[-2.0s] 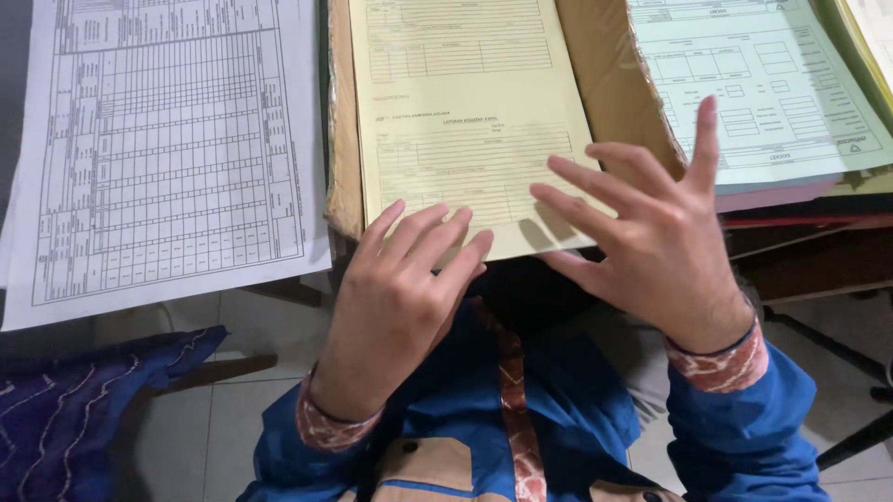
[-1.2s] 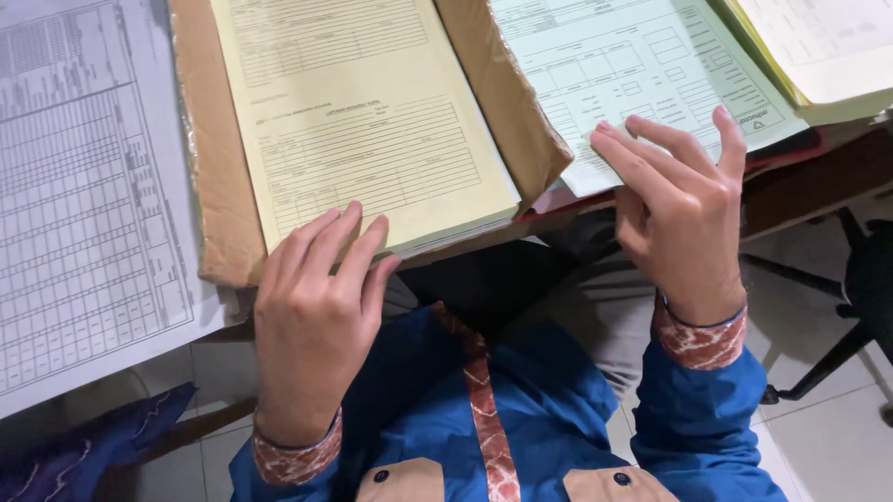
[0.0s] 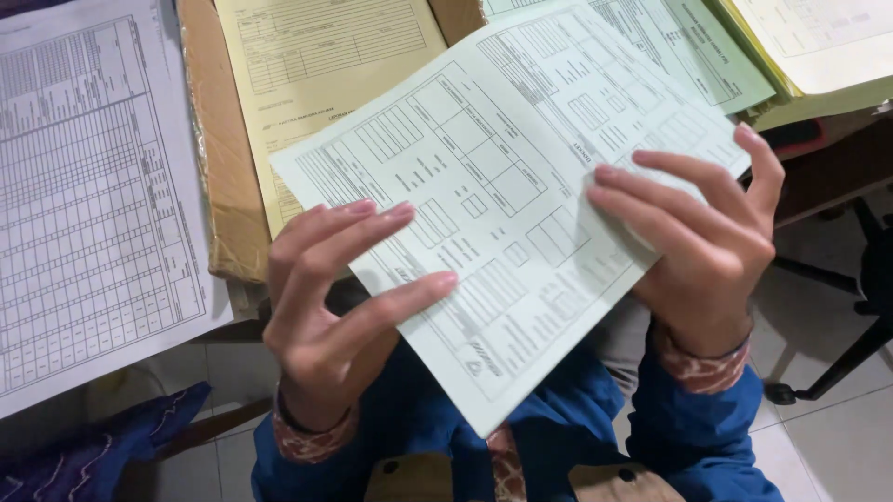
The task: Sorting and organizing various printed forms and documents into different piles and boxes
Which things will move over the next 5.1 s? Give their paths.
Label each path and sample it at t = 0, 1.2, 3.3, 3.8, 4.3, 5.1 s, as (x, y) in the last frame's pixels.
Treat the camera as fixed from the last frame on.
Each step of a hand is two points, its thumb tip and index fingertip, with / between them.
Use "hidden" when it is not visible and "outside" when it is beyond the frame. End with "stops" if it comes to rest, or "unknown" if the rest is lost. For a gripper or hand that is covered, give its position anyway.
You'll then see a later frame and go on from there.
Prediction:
green docket form: (523, 188) (396, 240) (286, 91) stops
white grid table form: (91, 202) (91, 202) (305, 187) (490, 232) (442, 223) (345, 277)
left hand: (449, 276)/(440, 268) (261, 266)/(271, 240) (180, 378)/(154, 403) (276, 303)/(261, 298) (203, 281)/(209, 274) (165, 416)/(110, 337)
right hand: (588, 207)/(603, 201) (491, 390)/(474, 351) (448, 212)/(521, 152) (609, 194)/(622, 189) (575, 196)/(582, 209) (514, 217)/(528, 181)

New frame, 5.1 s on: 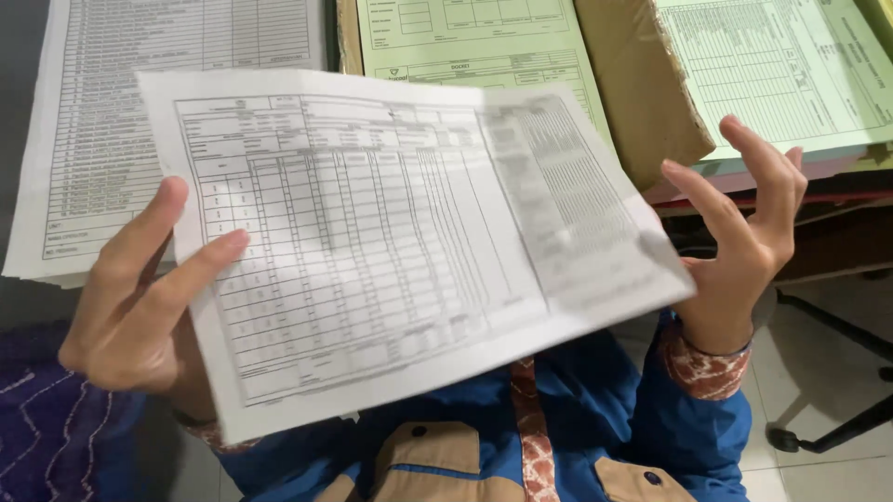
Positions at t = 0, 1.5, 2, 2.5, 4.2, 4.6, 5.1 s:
white grid table form: (412, 237) (731, 311) (717, 335) (635, 288) (634, 253) (598, 256) (527, 211)
left hand: (275, 327)/(239, 239) (641, 343)/(674, 354) (536, 285)/(530, 296) (475, 238)/(483, 235) (469, 232)/(478, 241) (425, 248)/(442, 252) (410, 260)/(413, 268)

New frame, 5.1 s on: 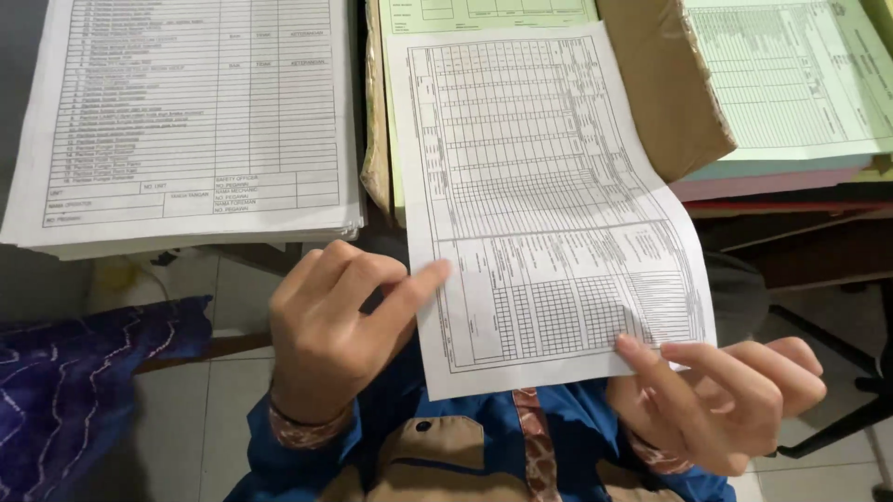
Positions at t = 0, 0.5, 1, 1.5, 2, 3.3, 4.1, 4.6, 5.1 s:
white grid table form: (547, 209) (507, 123) (505, 79) (505, 79) (505, 79) hidden hidden hidden hidden
yellow form with crest: outside outside outside outside outside (554, 85) (556, 60) stops
green two-table form: (788, 70) (788, 70) (788, 70) (788, 70) (788, 70) (788, 70) (788, 70) (811, 64) (833, 79)
left hand: (428, 253)/(432, 262) (486, 298)/(478, 282) (454, 199)/(417, 163) (455, 214)/(402, 176) (558, 229)/(552, 190) (504, 276)/(481, 230) (482, 199)/(460, 208) (519, 217)/(493, 227) (524, 220)/(499, 230)
right hand: (683, 364)/(625, 335) (571, 235)/(571, 238) (571, 187)/(662, 85) (869, 159)/outside outside (579, 214)/(572, 207) (748, 175)/(743, 139) (775, 169)/(760, 154) (836, 166)/(821, 172)

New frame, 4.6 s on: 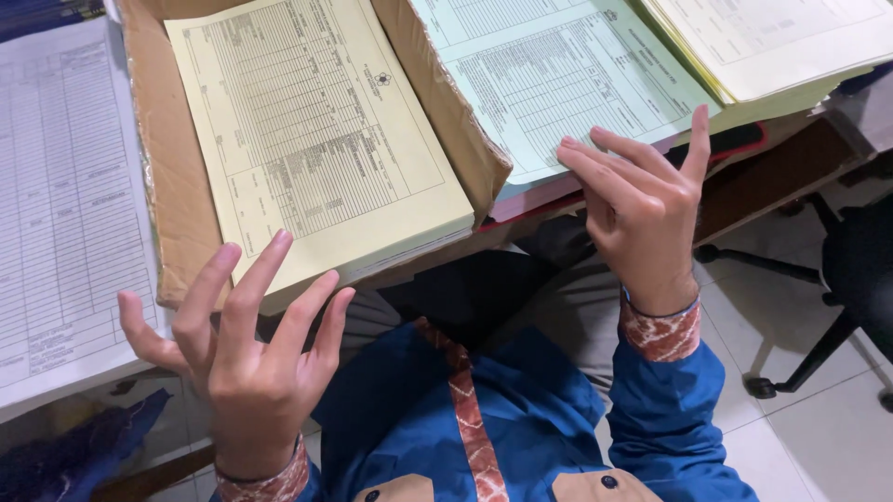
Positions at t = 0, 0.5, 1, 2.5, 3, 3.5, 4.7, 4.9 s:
green two-table form: (558, 70) (572, 81) (477, 137) (325, 147) hidden hidden hidden hidden
white checklist form: (63, 209) (63, 209) (63, 209) (63, 266) (210, 221) (307, 175) (349, 113) (349, 113)
yellow form with crest: (774, 35) (774, 35) (774, 35) (774, 35) (774, 35) (774, 35) (780, 10) outside
left hand: (354, 275)/(330, 292) (360, 276)/(338, 293) (360, 290)/(314, 285) (21, 421)/(49, 384) (271, 335)/(261, 331) (388, 261)/(388, 253) (367, 259)/(357, 243) (378, 257)/(366, 236)
right hand: (581, 161)/(557, 153) (616, 148)/(601, 159) (535, 251)/(529, 260) (426, 224)/(426, 139) unknown

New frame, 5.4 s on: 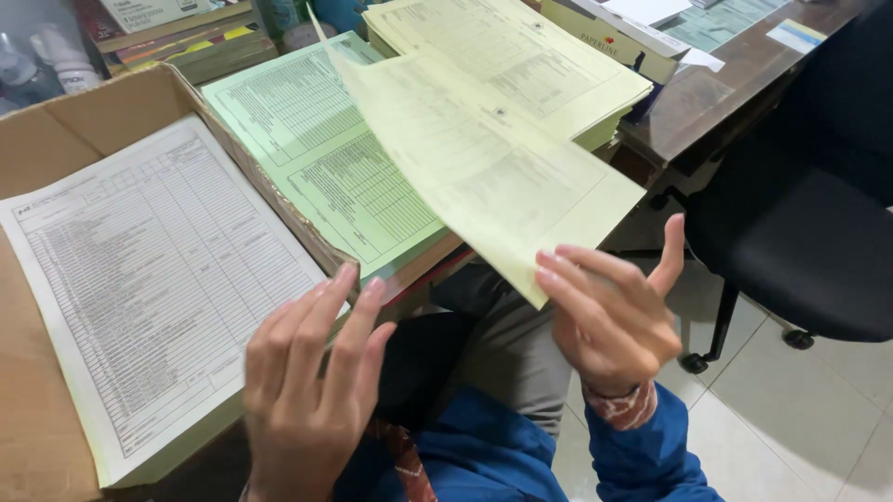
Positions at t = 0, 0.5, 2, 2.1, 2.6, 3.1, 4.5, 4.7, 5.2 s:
yellow form with crest: (481, 160) (252, 323) (138, 305) (138, 305) (138, 305) (138, 305) hidden hidden hidden
green two-table form: (321, 153) (321, 153) (411, 171) (420, 182) (288, 286) (158, 309) (158, 291) stops
white grid table form: outside outside outside outside outside outside outside outside (241, 349)
left hand: (393, 315)/(380, 290) (230, 408)/(237, 397) (315, 392)/(291, 363) (341, 373)/(320, 345) (392, 396)/(384, 409) outside/(190, 496) outside outside outside
right hand: (547, 283)/(538, 278) (423, 340)/(416, 331) (500, 255)/(464, 245) (507, 265)/(485, 256) (410, 388)/(391, 373) (252, 444)/(238, 437) (301, 327)/(277, 296) (269, 337)/(234, 299) (252, 310)/(265, 281)

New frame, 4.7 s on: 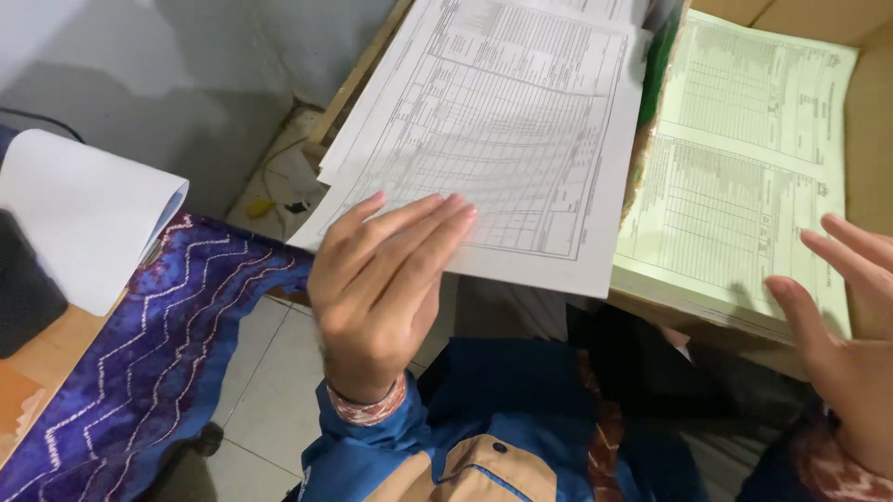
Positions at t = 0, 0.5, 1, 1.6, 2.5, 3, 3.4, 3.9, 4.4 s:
white grid table form: (495, 139) (675, 246) (891, 348) (803, 318) (715, 178) (731, 164) stops
left hand: (457, 226)/(471, 219) (587, 341)/(590, 344) (727, 383)/(745, 376) (669, 312)/(682, 292) (676, 305)/(696, 292) (718, 340)/(715, 258) (731, 340)/(729, 272) (676, 323)/(682, 278) (814, 363)/(848, 320)
right hand: (772, 280)/(812, 233) (852, 265)/outside outside (792, 471)/(767, 434) (729, 325)/(776, 293) (742, 328)/(806, 289) outside outside outside

